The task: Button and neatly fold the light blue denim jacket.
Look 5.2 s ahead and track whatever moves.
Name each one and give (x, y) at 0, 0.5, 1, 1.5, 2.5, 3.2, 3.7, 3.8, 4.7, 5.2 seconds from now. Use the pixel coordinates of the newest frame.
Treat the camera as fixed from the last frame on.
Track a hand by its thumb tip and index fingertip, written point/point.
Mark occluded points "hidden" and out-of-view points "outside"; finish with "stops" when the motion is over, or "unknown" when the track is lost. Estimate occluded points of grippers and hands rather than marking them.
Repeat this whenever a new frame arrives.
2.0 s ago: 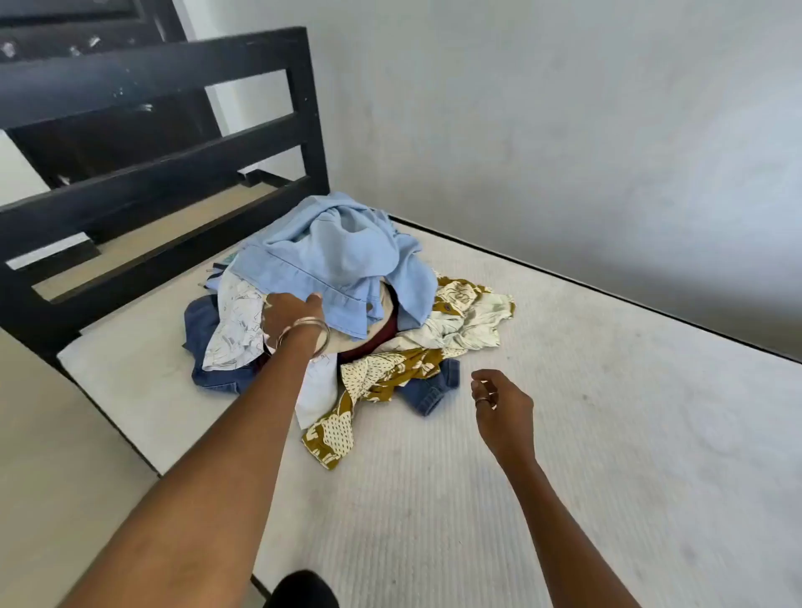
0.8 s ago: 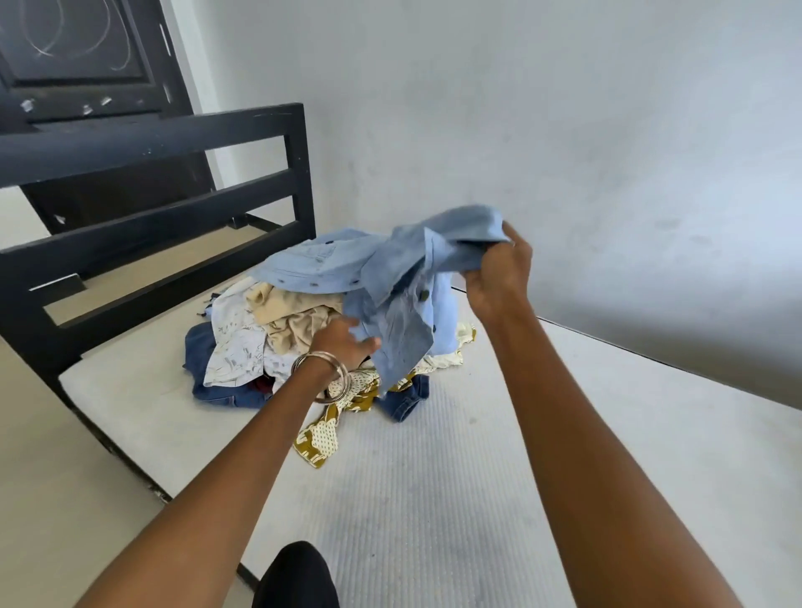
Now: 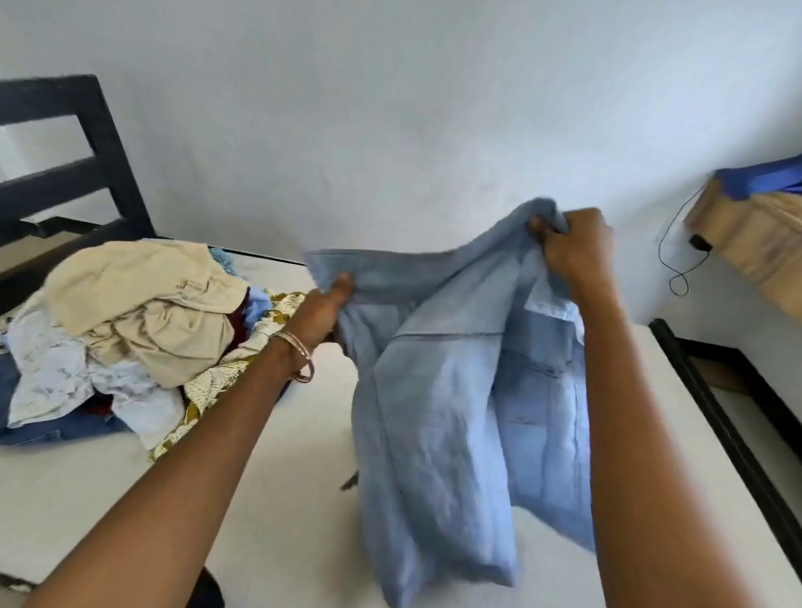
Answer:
light blue denim jacket: (461, 395) (409, 461) (399, 509) (400, 501) (407, 507) (413, 505) (414, 503) (415, 502) (414, 513) (407, 481)
left hand: (351, 266)/(355, 298) (305, 317)/(307, 329) (278, 403)/(263, 379) (290, 408)/(277, 403) (400, 526)/(394, 523) (402, 509)/(406, 506) (412, 502)/(408, 498) (415, 500)/(411, 500) (402, 484)/(413, 488) (357, 430)/(341, 421)
right hand: (533, 228)/(551, 251) (490, 366)/(481, 353) (504, 421)/(525, 412) (510, 427)/(514, 428) (413, 550)/(408, 546) (419, 519)/(412, 509) (420, 499)/(415, 500) (419, 498)/(417, 500) (416, 505)/(417, 494) (425, 357)/(424, 357)

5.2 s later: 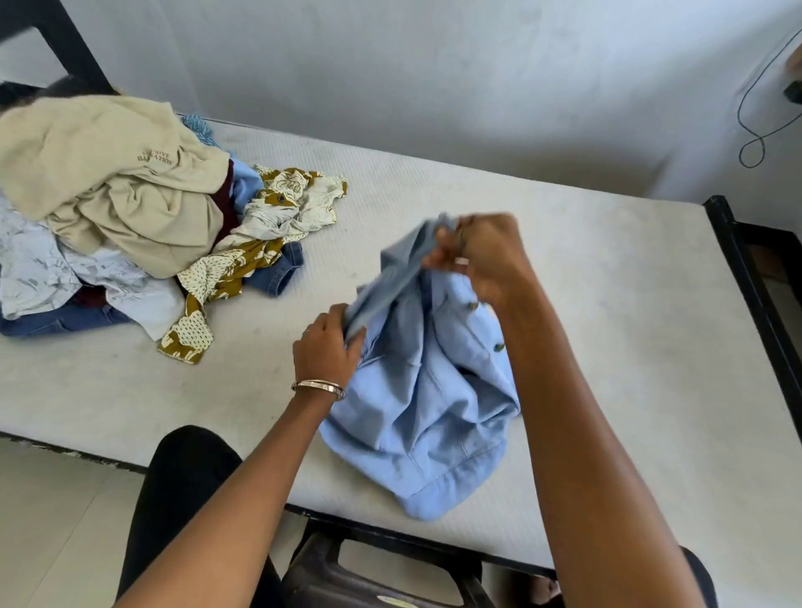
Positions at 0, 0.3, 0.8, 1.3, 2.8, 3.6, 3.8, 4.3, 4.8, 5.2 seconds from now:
light blue denim jacket: (420, 374) (433, 328) (431, 336) (447, 327) (444, 330) (441, 324) stops
left hand: (363, 323)/(346, 313) (346, 332)/(342, 317) (348, 324)/(322, 341) (415, 308)/(422, 304) (442, 377)/(445, 371) (453, 382)/(445, 378) (451, 376)/(451, 376) (446, 365)/(443, 372) stops
right hand: (442, 240)/(441, 240) (465, 253)/(462, 236) (517, 384)/(517, 358) (526, 329)/(522, 311) (466, 393)/(453, 378) (458, 383)/(457, 377) (459, 382)/(462, 376) (462, 381)/(459, 369) (456, 372)/(457, 362) (447, 375)/(451, 392)

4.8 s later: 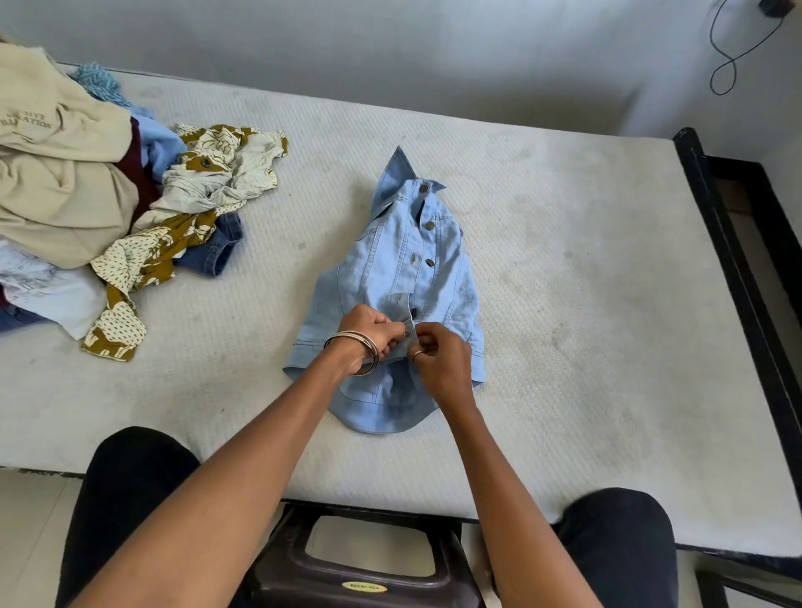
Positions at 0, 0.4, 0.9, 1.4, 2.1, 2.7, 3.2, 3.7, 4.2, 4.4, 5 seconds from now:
light blue denim jacket: (395, 295) (396, 295) (397, 293) (397, 296) (395, 223) (380, 364) (382, 357) (380, 356) (380, 361) (379, 360) (380, 354)
left hand: (404, 335)/(397, 343) (398, 339)/(395, 348) (395, 346)/(390, 353) (343, 370)/(331, 331) (223, 86)/(197, 115) (279, 439)/(277, 400) (387, 411)/(373, 397) (379, 413)/(378, 401) (369, 407)/(375, 402) (384, 418)/(379, 410) (391, 413)/(387, 409)
right hand: (414, 346)/(415, 335) (405, 350)/(411, 367) (412, 356)/(422, 366) (468, 395)/(470, 348) (578, 187)/(564, 146) (476, 459)/(496, 441) (402, 410)/(398, 397) (392, 414)/(391, 409) (396, 419)/(391, 414) (394, 418)/(390, 416) (401, 416)/(396, 408)

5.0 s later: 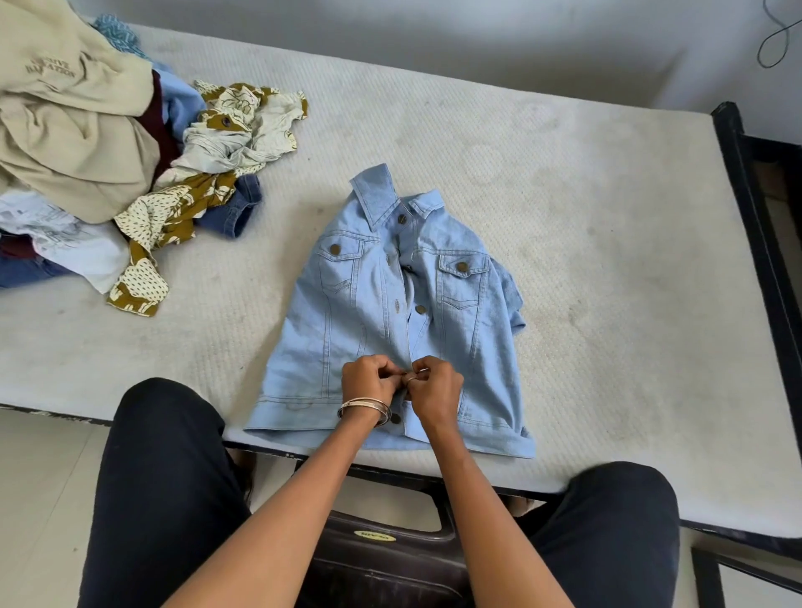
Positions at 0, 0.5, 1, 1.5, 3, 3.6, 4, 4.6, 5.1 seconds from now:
light blue denim jacket: (396, 321) (397, 324) (397, 323) (396, 324) (397, 329) (396, 338) stops
left hand: (405, 378)/(400, 375) (381, 380)/(381, 384) (403, 328)/(381, 311) (393, 321)/(390, 316) (398, 322)/(395, 324) (404, 306)/(414, 295) (353, 320)/(358, 296) (359, 305)/(363, 310) (389, 292)/(387, 295)
right hand: (414, 382)/(409, 374) (402, 399)/(404, 389) (426, 329)/(415, 315) (411, 325)/(410, 325) (412, 336)/(412, 326) (421, 381)/(412, 386) (396, 328)/(408, 303) (422, 310)/(421, 306) (429, 306)/(424, 306)

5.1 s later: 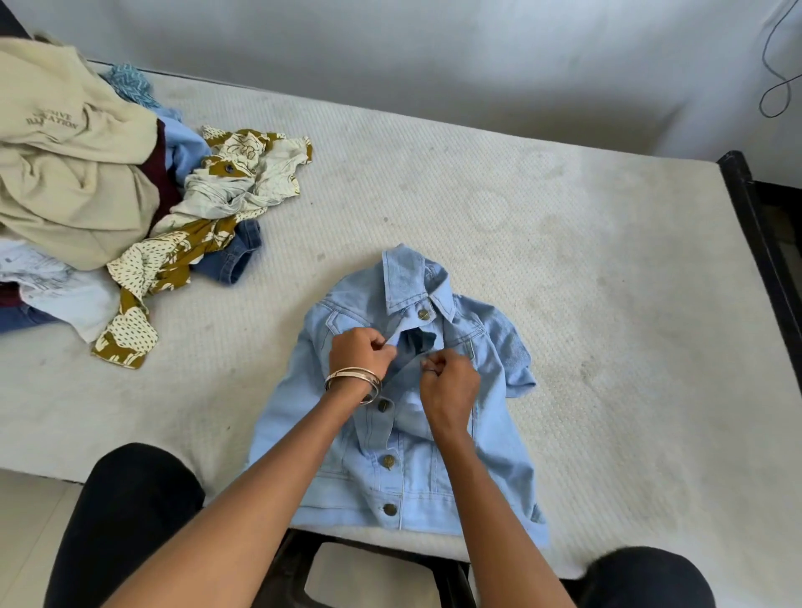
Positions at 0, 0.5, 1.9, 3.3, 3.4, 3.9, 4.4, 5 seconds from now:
light blue denim jacket: (401, 399) (404, 404) (398, 404) (406, 399) (402, 378) (507, 79) (434, 386) (428, 390)
left hand: (390, 348)/(388, 351) (406, 360)/(401, 349) (404, 364)/(402, 364) (386, 286)/(383, 276) (373, 245)/(370, 236) outside (307, 329)/(319, 321) (457, 480)/(418, 486)
right hand: (432, 364)/(427, 363) (422, 359)/(419, 354) (422, 368)/(419, 358) (486, 294)/(479, 286) (526, 258)/(522, 243) outside (380, 485)/(384, 454) (479, 514)/(468, 520)

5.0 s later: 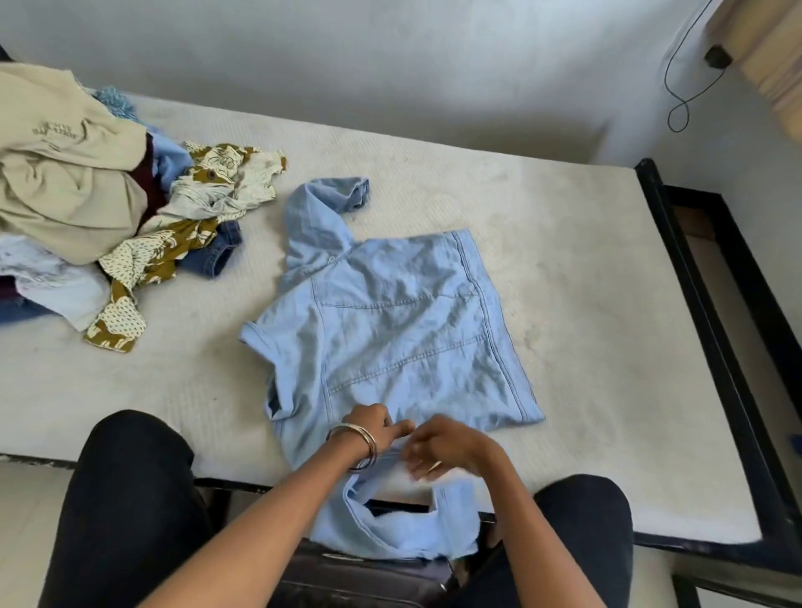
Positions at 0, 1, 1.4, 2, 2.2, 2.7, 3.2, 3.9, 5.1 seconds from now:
light blue denim jacket: (391, 351) (364, 235) (351, 369) (346, 110) (365, 198) (370, 331) (369, 308) (373, 290) (358, 275)
left hand: (418, 424)/(386, 435) (226, 177)/(241, 152) (271, 392)/(250, 396) (225, 77)/(244, 47) (252, 263)/(287, 240) (275, 444)/(265, 420) (258, 365)/(257, 346) (278, 357)/(260, 346) (282, 336)/(271, 327)
right hand: (437, 450)/(428, 455) (505, 221)/(502, 208) (467, 385)/(491, 375) (562, 147)/(549, 114) (504, 287)/(486, 269) (495, 431)/(481, 431) (506, 376)/(491, 375) (483, 357)/(490, 374) (425, 203)/(411, 203)

